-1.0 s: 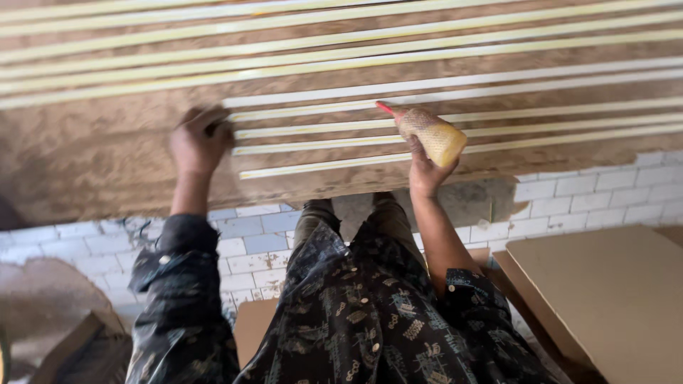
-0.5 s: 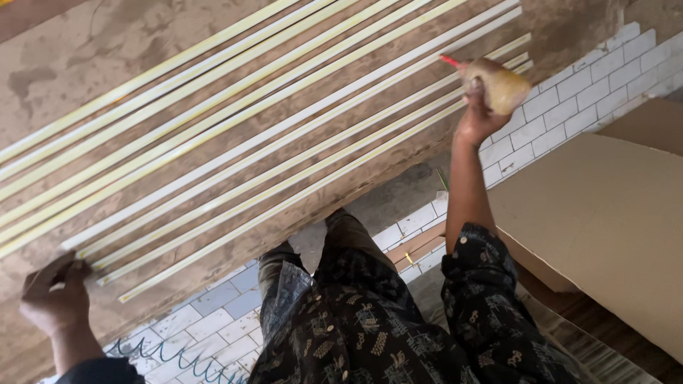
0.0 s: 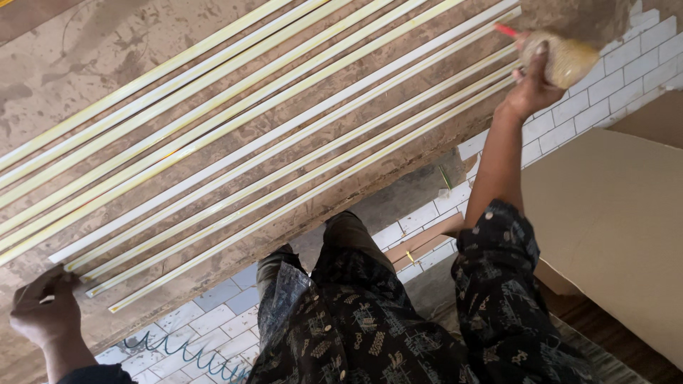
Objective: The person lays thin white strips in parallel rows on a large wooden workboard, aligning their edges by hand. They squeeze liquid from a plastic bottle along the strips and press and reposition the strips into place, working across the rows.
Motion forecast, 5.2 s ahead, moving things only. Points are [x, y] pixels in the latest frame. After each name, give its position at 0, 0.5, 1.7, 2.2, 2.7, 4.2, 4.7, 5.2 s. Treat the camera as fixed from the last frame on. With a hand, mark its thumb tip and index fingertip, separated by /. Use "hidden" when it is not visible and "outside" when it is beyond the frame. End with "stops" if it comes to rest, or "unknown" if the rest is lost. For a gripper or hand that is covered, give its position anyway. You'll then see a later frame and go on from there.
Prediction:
plastic glue bottle with red nozzle: [556, 58] [259, 179] [218, 203] [453, 97] [560, 43] [13, 29] outside outside
left hand: [65, 282]/[61, 271] [83, 266]/[76, 256] [71, 255]/[63, 247] [64, 272]/[55, 259] [57, 267]/[50, 256] [58, 267]/[47, 254] [125, 303]/[108, 298] [120, 290]/[93, 284]
right hand: [545, 42]/[557, 38] [258, 185]/[270, 160] [224, 202]/[246, 176] [441, 92]/[466, 80] [551, 26]/[564, 22] outside [122, 248]/[124, 224] [189, 285]/[142, 280]

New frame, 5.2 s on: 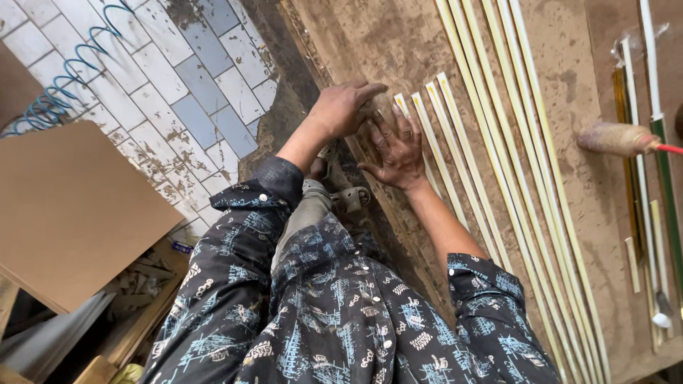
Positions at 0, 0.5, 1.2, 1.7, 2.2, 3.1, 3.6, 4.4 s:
left hand: [370, 108]/[383, 86] [371, 112]/[386, 89] [364, 113]/[372, 111] unknown
right hand: [358, 165]/[368, 121] [361, 163]/[376, 122] [390, 230]/[405, 195] [449, 369]/[468, 352] outside [398, 143]/[429, 100] [395, 145]/[417, 99] [394, 139]/[418, 90]

